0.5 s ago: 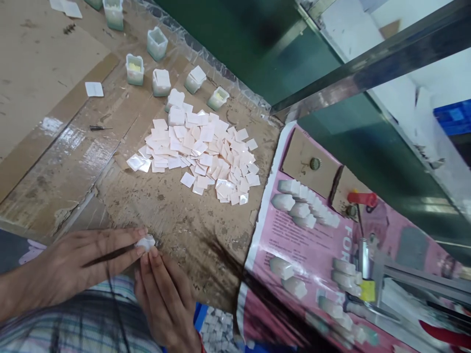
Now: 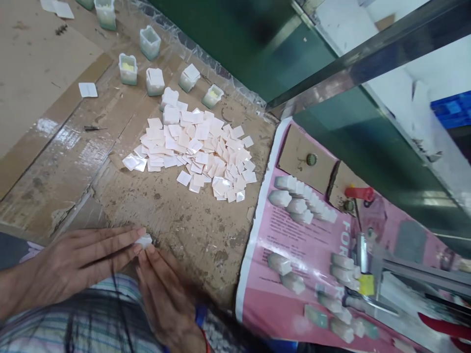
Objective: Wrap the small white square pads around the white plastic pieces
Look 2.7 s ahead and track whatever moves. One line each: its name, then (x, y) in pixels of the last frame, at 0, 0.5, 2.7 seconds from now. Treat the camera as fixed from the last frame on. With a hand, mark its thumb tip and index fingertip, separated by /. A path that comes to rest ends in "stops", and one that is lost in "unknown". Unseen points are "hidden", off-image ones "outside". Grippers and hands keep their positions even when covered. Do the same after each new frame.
right hand: (148, 274)/(136, 254) (152, 256)/(142, 245) (144, 260)/(141, 245)

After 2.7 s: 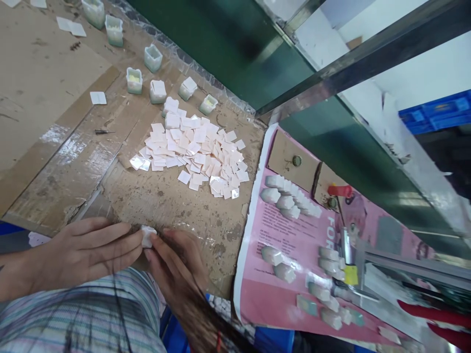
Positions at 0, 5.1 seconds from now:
left hand: (119, 261)/(142, 255) outside

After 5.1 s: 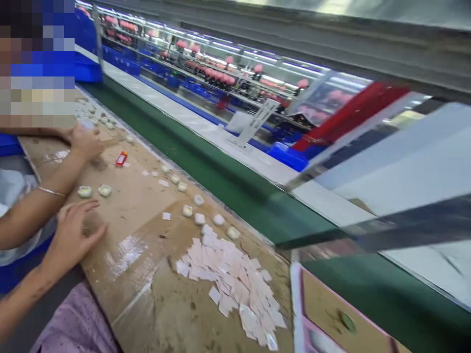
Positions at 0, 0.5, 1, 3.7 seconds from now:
white plastic piece with yellow center: (85, 192) (115, 245) (155, 316) outside
small white square pad: hidden hidden (213, 291) outside

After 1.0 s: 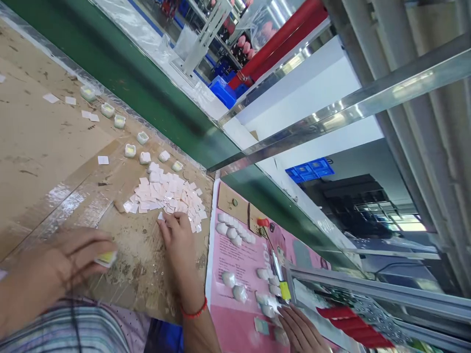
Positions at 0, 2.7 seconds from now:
white plastic piece with yellow center: (106, 258) (144, 268)
small white square pad: (160, 217) (144, 267)
left hand: (88, 249)/(110, 244) (132, 267)/(141, 261)
right hand: (229, 261)/(226, 251) (146, 300)/(131, 285)

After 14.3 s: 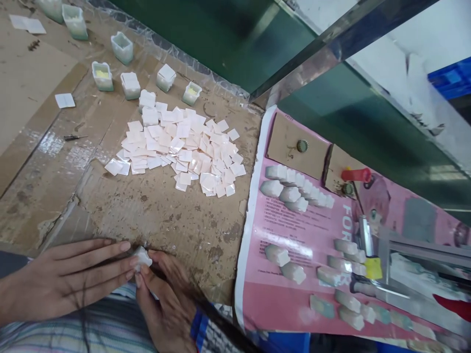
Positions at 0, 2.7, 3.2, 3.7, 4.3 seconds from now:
white plastic piece with yellow center: (141, 261) hidden hidden (44, 130) outside
small white square pad: (143, 256) (100, 225) (22, 112) (8, 119) (8, 119)
left hand: (90, 277)/(135, 283) (74, 224)/(78, 227) (4, 122)/(28, 131) outside outside

